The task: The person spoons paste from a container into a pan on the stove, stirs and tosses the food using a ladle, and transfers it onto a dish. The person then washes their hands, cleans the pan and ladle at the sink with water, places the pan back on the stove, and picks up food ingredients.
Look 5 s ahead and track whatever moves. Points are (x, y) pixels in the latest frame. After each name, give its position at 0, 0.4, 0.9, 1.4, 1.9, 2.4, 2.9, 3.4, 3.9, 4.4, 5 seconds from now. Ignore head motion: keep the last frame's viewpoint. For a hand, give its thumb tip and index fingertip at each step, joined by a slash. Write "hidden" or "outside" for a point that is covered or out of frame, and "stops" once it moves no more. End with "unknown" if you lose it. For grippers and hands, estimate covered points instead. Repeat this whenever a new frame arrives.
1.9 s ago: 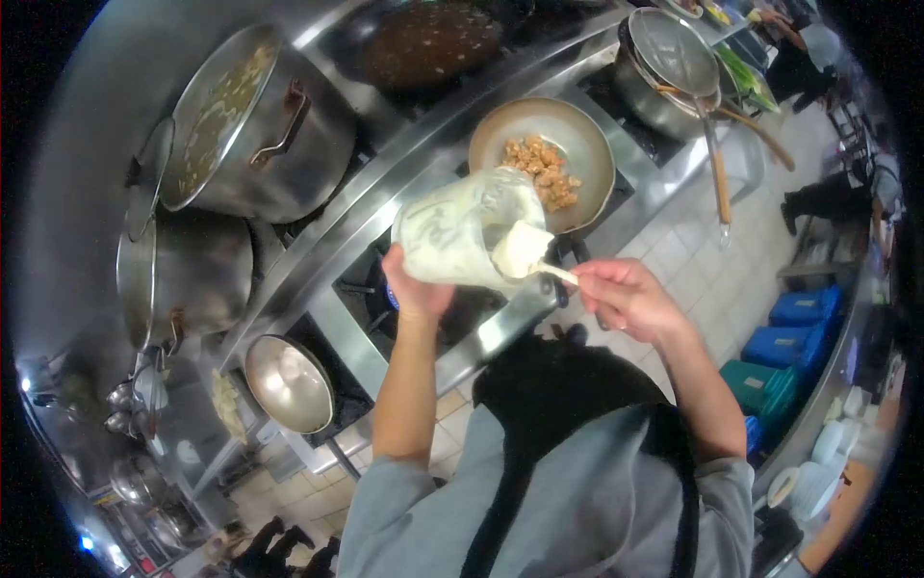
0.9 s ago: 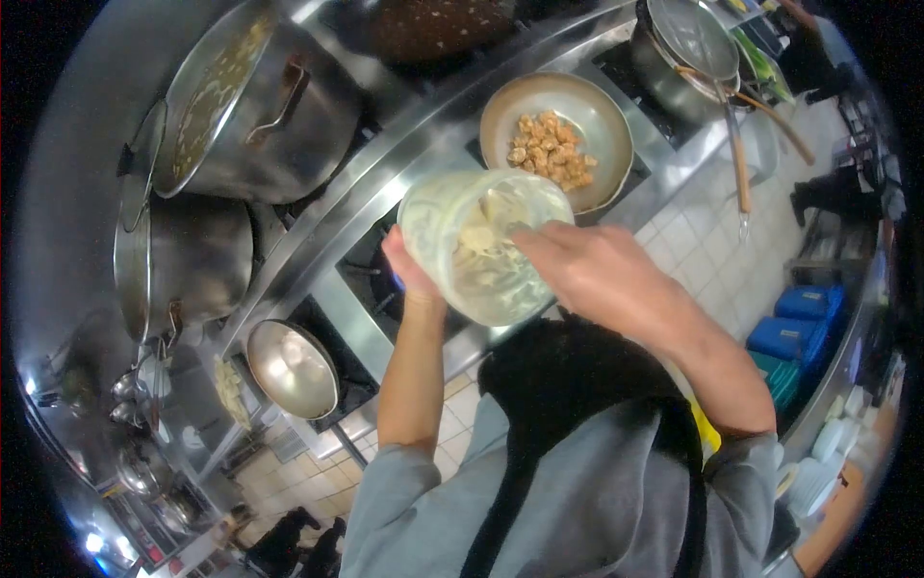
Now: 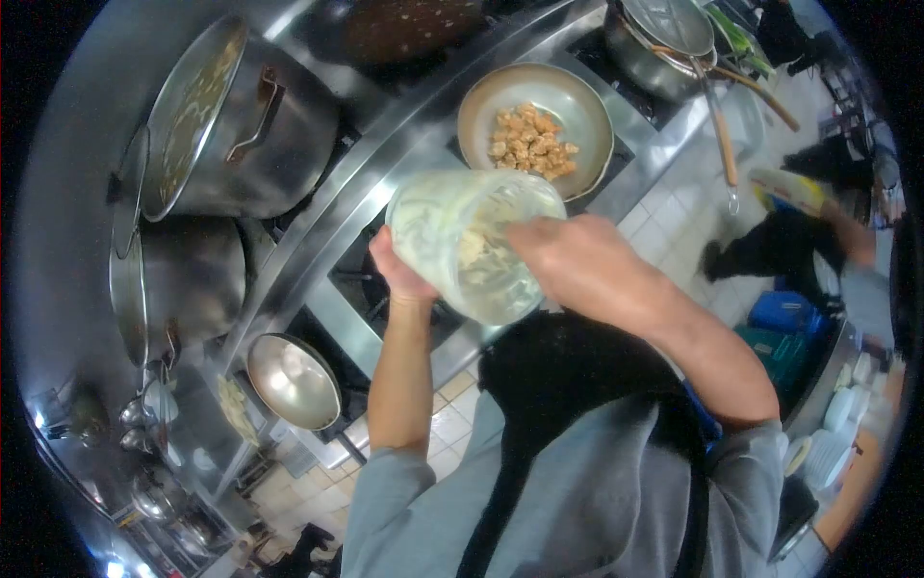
translucent plastic paste jar: (475, 243) (479, 248) (502, 251) (483, 232) (488, 237) (494, 233) (511, 256) (523, 265) (529, 264) (518, 267) (515, 265)
white plastic spoon: (485, 246) (497, 251) (512, 251) (528, 252) (535, 237) (561, 210) (518, 273) (524, 285) (524, 281) hidden hidden
left hand: (381, 228)/(427, 189) (385, 234)/(428, 196) (407, 240)/(461, 200) (393, 231)/(436, 194) (404, 243)/(448, 209) (414, 244)/(454, 206) (416, 248)/(459, 216) (415, 248)/(470, 213) (415, 241)/(469, 208) (419, 248)/(475, 208) (407, 246)/(463, 210)
right hand: (539, 253)/(526, 238) (541, 265)/(529, 260) (524, 274)/(517, 278) (594, 257)/(573, 256) (600, 251)/(581, 245) (619, 218)/(599, 214) (602, 285)/(570, 264) (583, 299)/(559, 282) (585, 300)/(579, 287) (575, 256)/(567, 249) (541, 300)/(544, 297)

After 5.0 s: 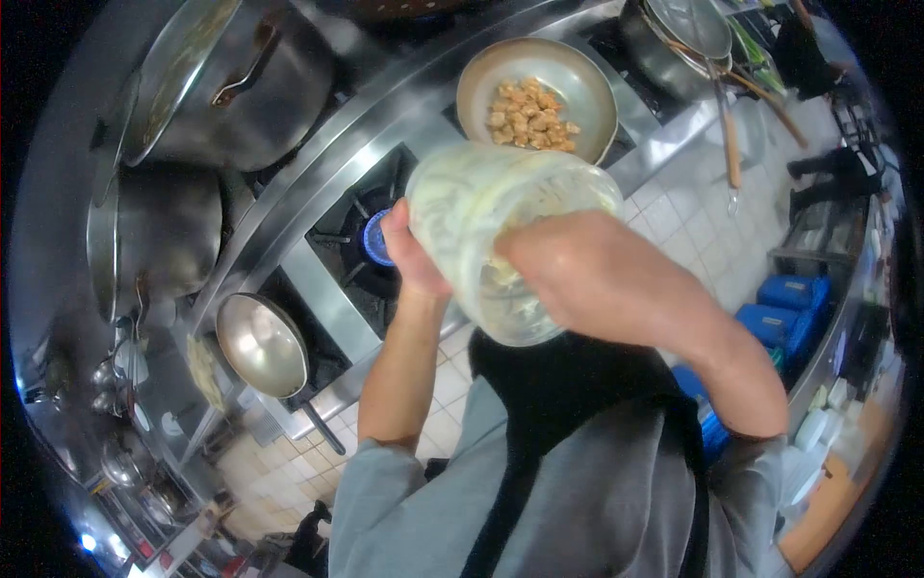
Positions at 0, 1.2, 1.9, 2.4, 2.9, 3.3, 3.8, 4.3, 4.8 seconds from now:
translucent plastic paste jar: (505, 234) (498, 244) (491, 241) (492, 246) (490, 238) (487, 234) (495, 223) (474, 231) (455, 472)
white plastic spoon: hidden (509, 260) (504, 253) (504, 289) (503, 290) (500, 282) (539, 277) (548, 244) (479, 445)
left hand: (391, 202)/(455, 170) (379, 207)/(441, 176) (373, 208)/(432, 174) (379, 209)/(436, 177) (384, 208)/(444, 175) (376, 200)/(444, 171) (401, 188)/(456, 174) (369, 230)/(420, 193) (411, 507)/(408, 474)
right hand: (535, 268)/(539, 266) (567, 266)/(565, 261) (559, 256)/(549, 244) (569, 298)/(542, 281) (562, 292)/(536, 284) (541, 284)/(525, 274) (591, 267)/(566, 268) (610, 249)/(590, 248) (501, 426)/(492, 426)

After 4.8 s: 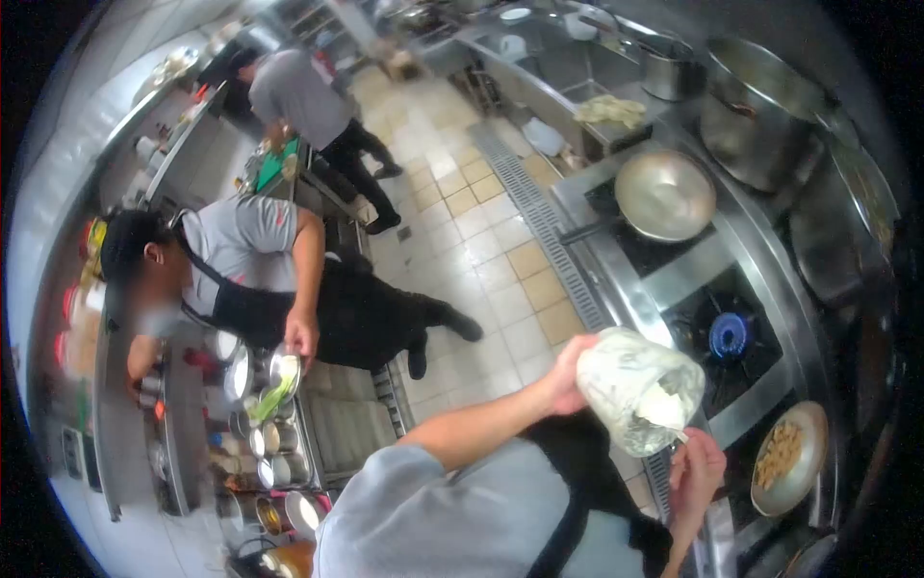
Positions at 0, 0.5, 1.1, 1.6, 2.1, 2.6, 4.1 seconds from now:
translucent plastic paste jar: (640, 390) (536, 227) (449, 118) (378, 114) (375, 82) (374, 61) (341, 72)
white plastic spoon: (668, 416) (564, 239) (470, 116) (386, 89) (378, 61) (380, 47) (336, 47)
left hand: (597, 335)/(633, 343) (490, 195)/(528, 202) (414, 114)/(440, 112) (352, 121)/(367, 114) (353, 90)/(367, 85) (355, 66)/(367, 63) (332, 76)/(336, 75)
right hand: (697, 438)/(690, 430) (577, 233)/(574, 232) (480, 106)/(476, 110) (399, 77)/(395, 81) (386, 53)/(384, 56) (388, 40)/(386, 43) (342, 42)/(341, 45)

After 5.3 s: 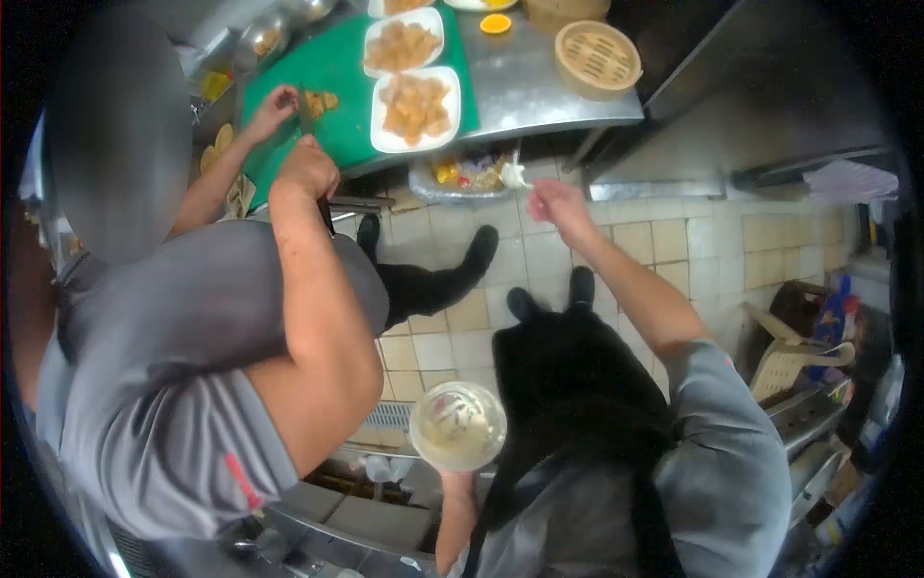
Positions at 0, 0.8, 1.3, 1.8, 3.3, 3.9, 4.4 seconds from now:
translucent plastic paste jar: (458, 426) (428, 465) (426, 516) (351, 536) (247, 508) (195, 459) (164, 440)
white plastic spoon: (517, 178) (492, 164) (492, 311) (381, 471) hidden (183, 459) hidden
left hand: (423, 424)/(437, 403) (428, 447)/(437, 429) (412, 543)/(403, 519) (350, 563)/(338, 541) (258, 531)/(250, 515) (199, 476)/(194, 461) (168, 458)/(165, 445)
right hand: (539, 190)/(530, 186) (506, 176)/(502, 171) (517, 293)/(511, 296) (377, 461)/(381, 459) (220, 509)/(221, 508) (177, 452)/(176, 452) (154, 439)/(154, 443)

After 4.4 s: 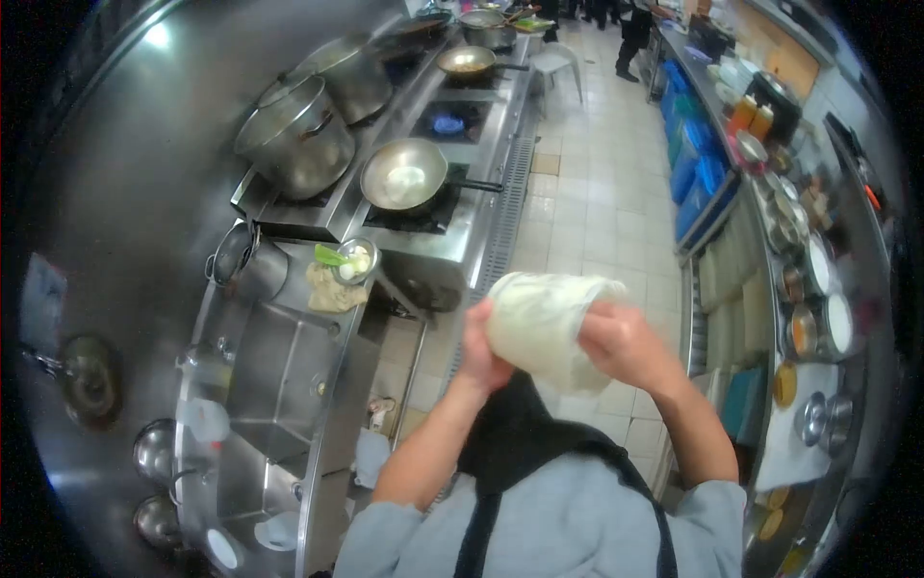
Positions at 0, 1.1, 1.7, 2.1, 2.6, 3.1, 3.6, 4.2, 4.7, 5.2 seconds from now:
translucent plastic paste jar: (553, 328) (541, 96) (537, 53) (510, 44) (494, 37) (493, 31) (500, 33) (467, 44) (436, 55) (446, 58)
white plastic spoon: hidden hidden (541, 33) (505, 23) hidden hidden hidden hidden (461, 24) (463, 39)
left hand: (483, 298)/(528, 286) (506, 74)/(535, 73) (501, 39)/(520, 39) (477, 35)/(496, 33) (465, 30)/(483, 28) (467, 25)/(480, 25) (480, 26)/(477, 39) (449, 41)/(448, 50) (419, 52)/(419, 56) (421, 59)/(423, 60)
right hand: (583, 335)/(567, 323) (563, 70)/(563, 69) (561, 37)/(557, 34) (522, 24)/(520, 23) (503, 18)/(502, 16) (513, 14)/(510, 14) (514, 38)/(504, 36) (490, 34)/(486, 37) (477, 20)/(473, 21) (477, 34)/(475, 36)

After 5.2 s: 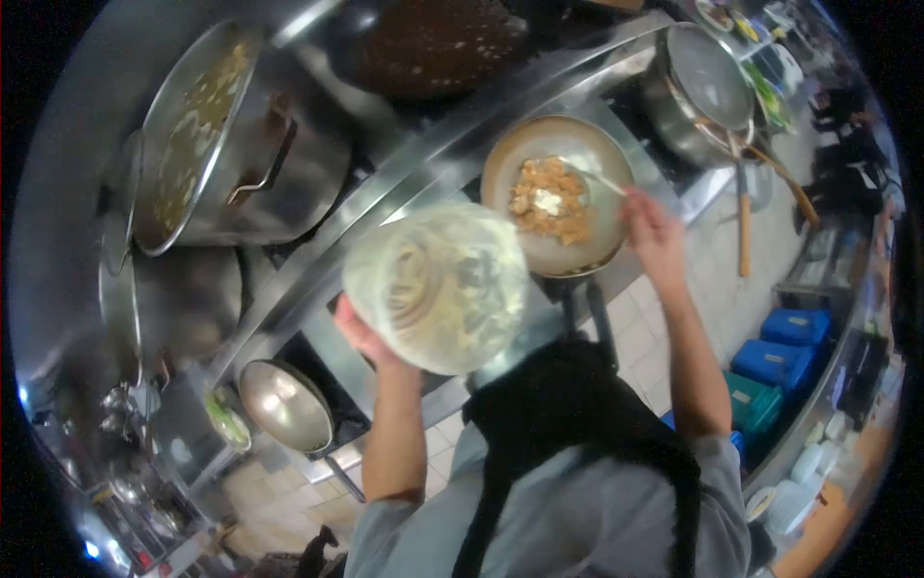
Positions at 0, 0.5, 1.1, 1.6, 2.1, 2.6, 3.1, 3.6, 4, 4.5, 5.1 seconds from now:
translucent plastic paste jar: (436, 288) (521, 275) (488, 257) (367, 348) (406, 329) (548, 304) (510, 298) (409, 304) (521, 317) (584, 464) (592, 550)
white plastic spoon: (589, 173) (588, 216) (583, 285) (575, 212) (604, 204) (598, 240) (587, 291) (567, 222) (669, 214) hidden hidden
left hand: (340, 295)/(377, 249) (428, 263)/(463, 223) (406, 273)/(429, 229) (280, 388)/(305, 329) (308, 349)/(347, 291) (471, 305)/(470, 242) (434, 312)/(436, 266) (322, 339)/(351, 288) (434, 338)/(464, 307) (502, 472)/(550, 442) (564, 549)/(581, 529)
right hand: (633, 205)/(626, 192) (599, 289)/(593, 281) (621, 296)/(601, 289) (603, 232)/(599, 214) (639, 233)/(631, 214) (593, 314)/(581, 294) (610, 289)/(592, 282) (603, 254)/(597, 239) (719, 256)/(715, 235) (679, 511)/(694, 477) outside/(612, 547)

